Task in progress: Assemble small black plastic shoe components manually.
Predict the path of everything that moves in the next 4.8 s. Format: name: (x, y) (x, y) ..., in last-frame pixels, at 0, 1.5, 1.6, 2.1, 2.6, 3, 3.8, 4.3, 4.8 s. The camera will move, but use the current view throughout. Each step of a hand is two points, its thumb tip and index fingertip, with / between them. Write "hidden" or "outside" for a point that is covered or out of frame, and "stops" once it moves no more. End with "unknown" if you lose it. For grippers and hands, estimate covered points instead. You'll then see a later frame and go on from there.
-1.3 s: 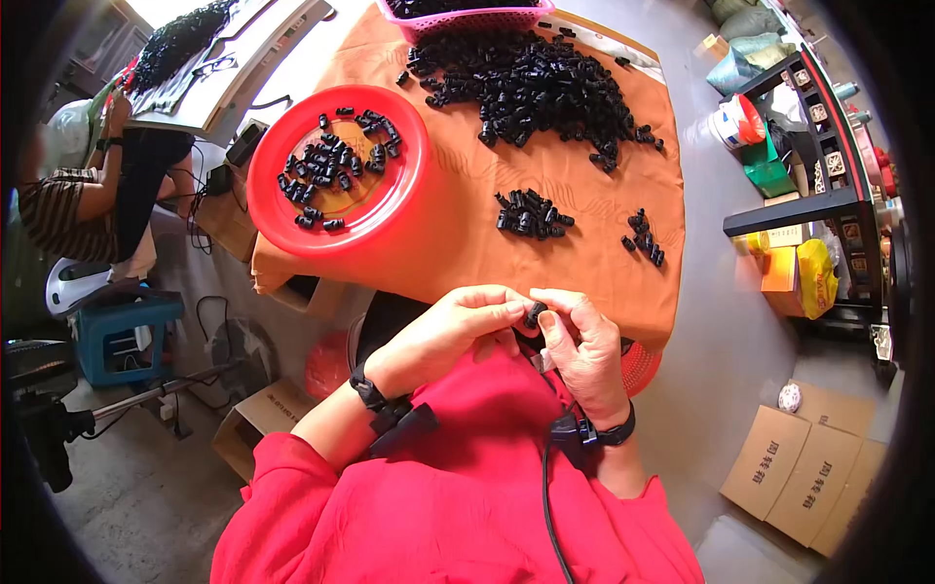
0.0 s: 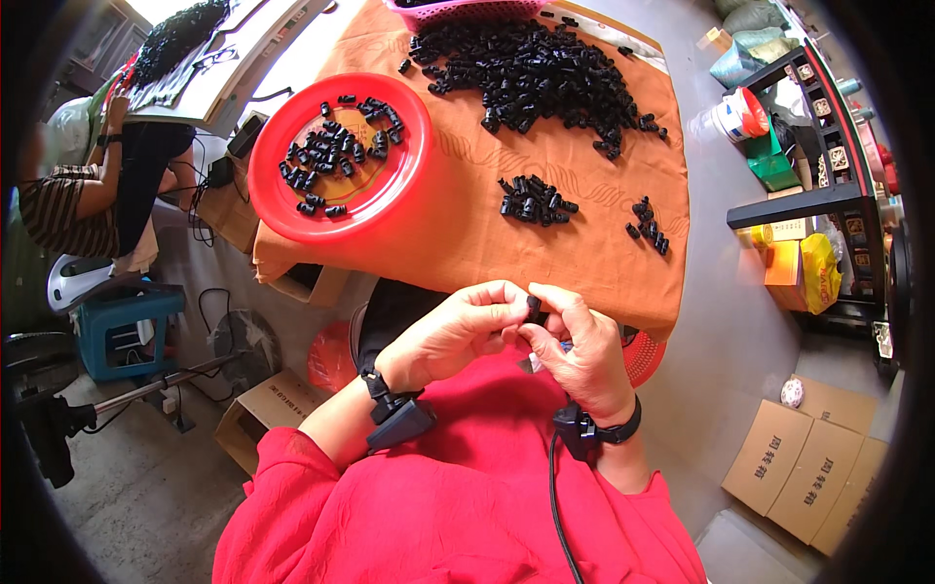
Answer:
small black plastic shoe part: (533, 308) (518, 318) (518, 319) (520, 312) (522, 309) (520, 309) (519, 310) stops
small metal trimming blade: (532, 362) (531, 352) (530, 353) (527, 333) (529, 324) (528, 325) (526, 327) (527, 328) (538, 329)
right hand: (523, 334)/(534, 289) (528, 310)/(528, 303) (528, 310)/(527, 303) (538, 292)/(535, 278) (544, 287)/(545, 274) (544, 288)/(542, 277) (539, 293)/(536, 284) (543, 291)/(540, 281) (552, 290)/(548, 276)

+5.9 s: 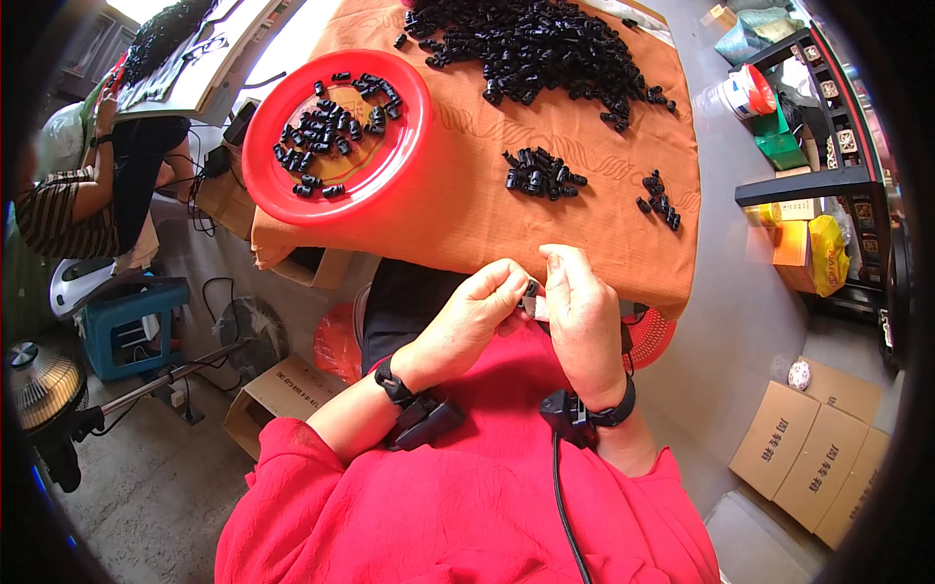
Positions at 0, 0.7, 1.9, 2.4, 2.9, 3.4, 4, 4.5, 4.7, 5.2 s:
small metal trimming blade: (539, 308) (548, 315) (537, 307) (536, 304) (536, 307) (536, 307) (536, 308) (563, 295) (552, 306) (534, 322)
right hand: (553, 267)/(548, 256) (555, 268)/(547, 259) (552, 264)/(549, 264) (554, 259)/(550, 259) (551, 263)/(549, 265) (549, 264)/(547, 265) (549, 264)/(546, 265) (583, 251)/(575, 245) (565, 258)/(556, 256) (530, 276)/(530, 281)

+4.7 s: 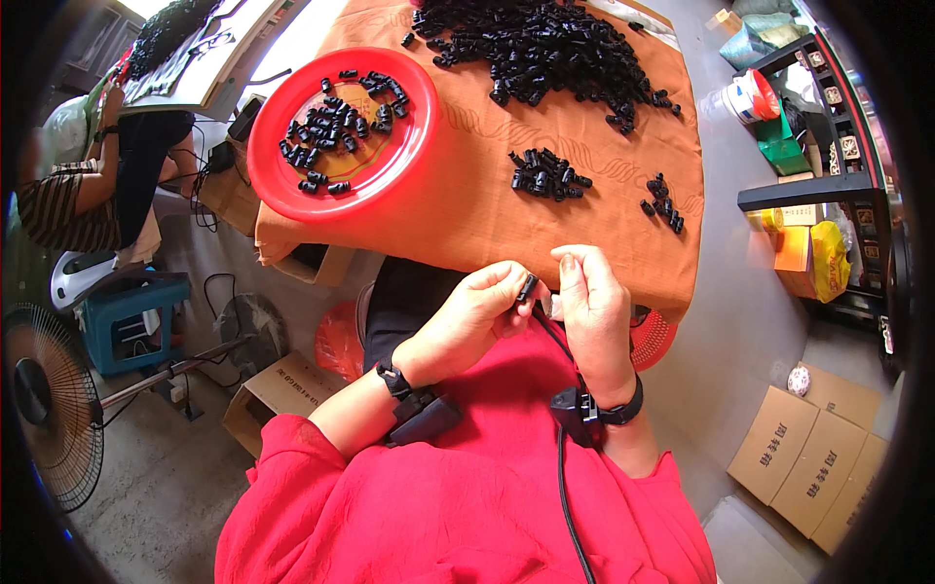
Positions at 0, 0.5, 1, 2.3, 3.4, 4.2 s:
small black plastic shoe part: (526, 289) (521, 286) (504, 253) hidden hidden hidden
small metal trimming blade: (555, 307) (537, 322) (554, 307) (584, 294) (577, 290) (576, 304)
small heap of black plastic parts: (548, 175) (548, 175) (548, 175) (569, 182) (532, 194) (532, 194)
left hand: (524, 275)/(535, 291) (514, 265)/(522, 287) (494, 236)/(506, 253) (568, 203)/(576, 176) (492, 192)/(497, 171) (512, 235)/(520, 219)
right hand: (568, 259)/(560, 257) (534, 276)/(534, 281) (556, 263)/(550, 266) (588, 254)/(581, 259) (585, 251)/(576, 255) (581, 261)/(573, 264)

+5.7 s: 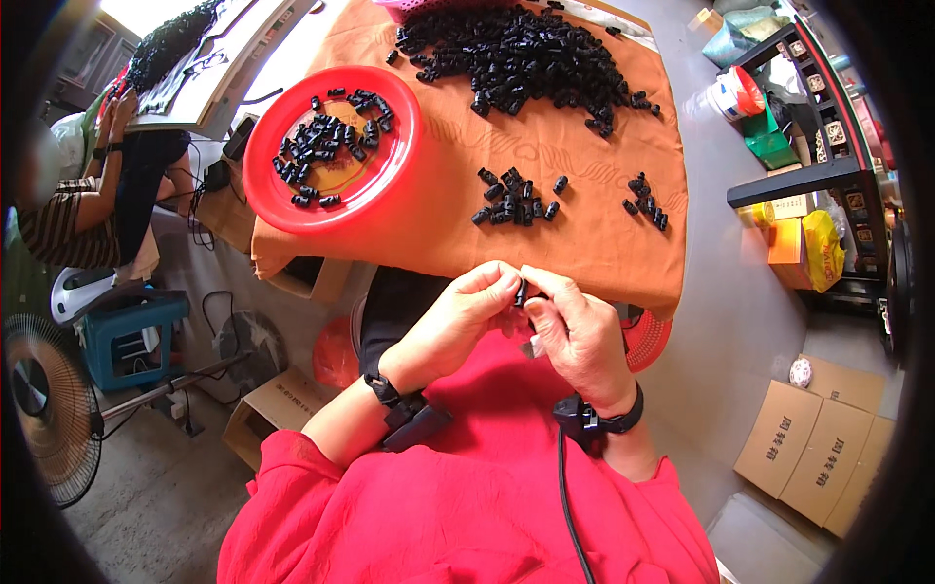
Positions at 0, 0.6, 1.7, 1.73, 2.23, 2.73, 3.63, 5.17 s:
small metal trimming blade: (533, 346) (535, 327) (518, 305) (518, 306) (517, 306) (515, 305) (518, 313) (520, 324)
right hand: (531, 306)/(531, 271) (542, 282)/(534, 268) (535, 270)/(536, 255) (535, 270)/(536, 255) (533, 270)/(533, 260) (531, 272)/(532, 262) (532, 274)/(532, 266) (517, 284)/(512, 280)

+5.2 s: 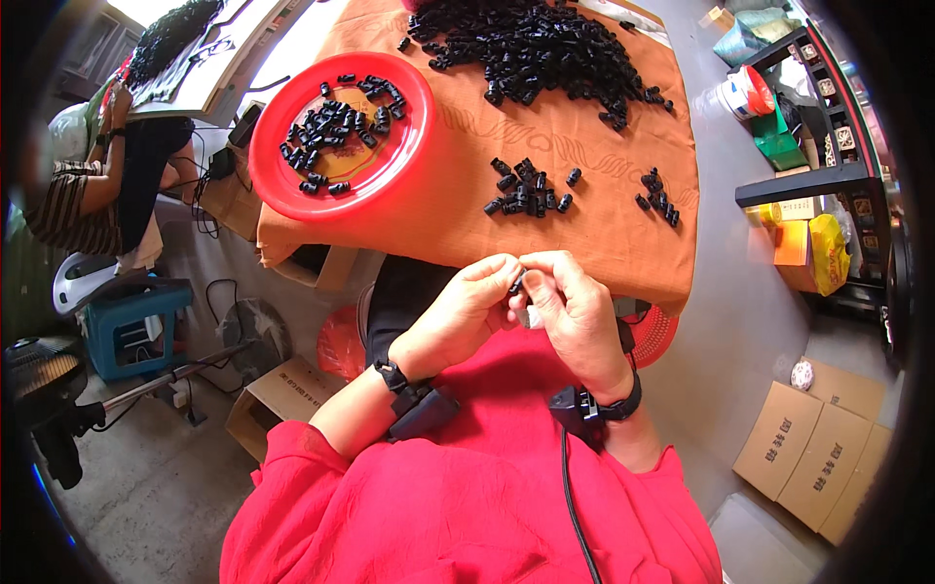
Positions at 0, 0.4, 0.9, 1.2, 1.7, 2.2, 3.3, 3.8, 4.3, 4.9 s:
small black plastic shoe part: hidden hidden hidden hidden hidden hidden hidden hidden (515, 226) (531, 262)
small metal trimming blade: (532, 317) (536, 302) (533, 298) (532, 298) (532, 300) (558, 288) (537, 306) (557, 298) (553, 297) (540, 319)
left hand: (512, 265)/(528, 279) (519, 263)/(530, 282) (518, 265)/(527, 284) (520, 268)/(528, 284) (520, 270)/(526, 287) (515, 267)/(528, 288) (513, 263)/(525, 277) (493, 212)/(493, 201) (505, 235)/(497, 228) (510, 252)/(526, 259)
right hand: (529, 276)/(525, 272) (548, 263)/(543, 261) (548, 261)/(546, 260) (546, 261)/(545, 260) (545, 268)/(543, 261) (573, 249)/(566, 244) (540, 264)/(536, 272) (562, 260)/(556, 267) (558, 260)/(552, 256) (539, 278)/(544, 268)

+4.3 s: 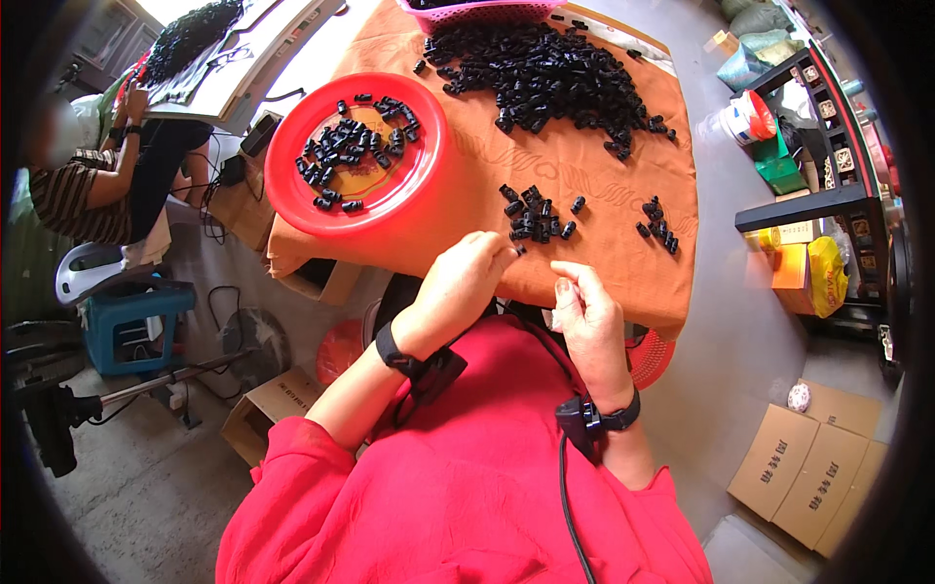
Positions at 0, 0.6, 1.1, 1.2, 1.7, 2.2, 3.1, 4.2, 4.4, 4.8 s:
small black plastic shoe part: (520, 251) (534, 286) (529, 293) (529, 294) (528, 293) (525, 294) (528, 303) stops
small metal trimming blade: (554, 320) (541, 341) (529, 349) (529, 349) (527, 352) (524, 351) (528, 361) (540, 328) (537, 322) (535, 321)
left hand: (510, 259)/(502, 253) (515, 276)/(530, 283) (511, 277)/(524, 289) (511, 276)/(525, 288) (516, 282)/(526, 295) (516, 277)/(517, 293) (512, 278)/(534, 303) (520, 284)/(535, 305) stops
right hand: (560, 285)/(554, 280) (542, 302)/(546, 292) (527, 314)/(543, 296) (525, 315)/(542, 296) (524, 322)/(539, 288) (525, 320)/(535, 291) (521, 329)/(532, 289) (553, 292)/(563, 259) stops

